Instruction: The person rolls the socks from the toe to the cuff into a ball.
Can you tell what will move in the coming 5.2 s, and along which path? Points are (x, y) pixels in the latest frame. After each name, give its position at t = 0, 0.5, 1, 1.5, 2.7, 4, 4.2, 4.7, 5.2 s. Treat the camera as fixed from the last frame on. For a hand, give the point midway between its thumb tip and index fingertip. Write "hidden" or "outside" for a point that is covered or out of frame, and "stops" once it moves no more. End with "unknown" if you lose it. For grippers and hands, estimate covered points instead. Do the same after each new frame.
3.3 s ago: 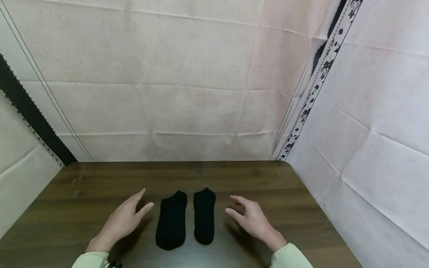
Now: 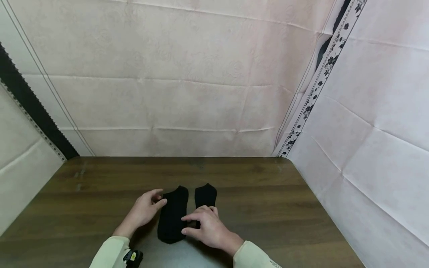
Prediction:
black ankle sock: (173, 214) (173, 214) (173, 214) (173, 214) (173, 215) (181, 212) (183, 211) (191, 214) (199, 212)
left hand: (163, 195) (164, 198) (164, 195) (164, 197) (163, 198) (171, 191) (173, 190) (179, 193) (187, 190)
right hand: (180, 226) (179, 226) (179, 230) (180, 231) (180, 230) (187, 224) (189, 223) (195, 221) (205, 220)

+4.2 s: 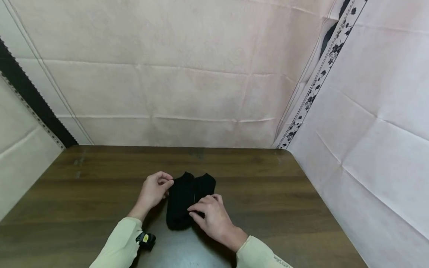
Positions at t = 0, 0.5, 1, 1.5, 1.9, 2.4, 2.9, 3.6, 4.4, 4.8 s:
black ankle sock: (181, 201) (189, 204) (197, 202) (203, 202) (208, 201) stops
left hand: (171, 181) (177, 183) (185, 180) (193, 180) (196, 179) (197, 182) (197, 183) (200, 212) (205, 220) (205, 224)
right hand: (187, 212) (193, 211) (202, 210) (209, 211) (215, 209) (218, 210) (219, 210) (213, 222) (212, 224) (212, 226)

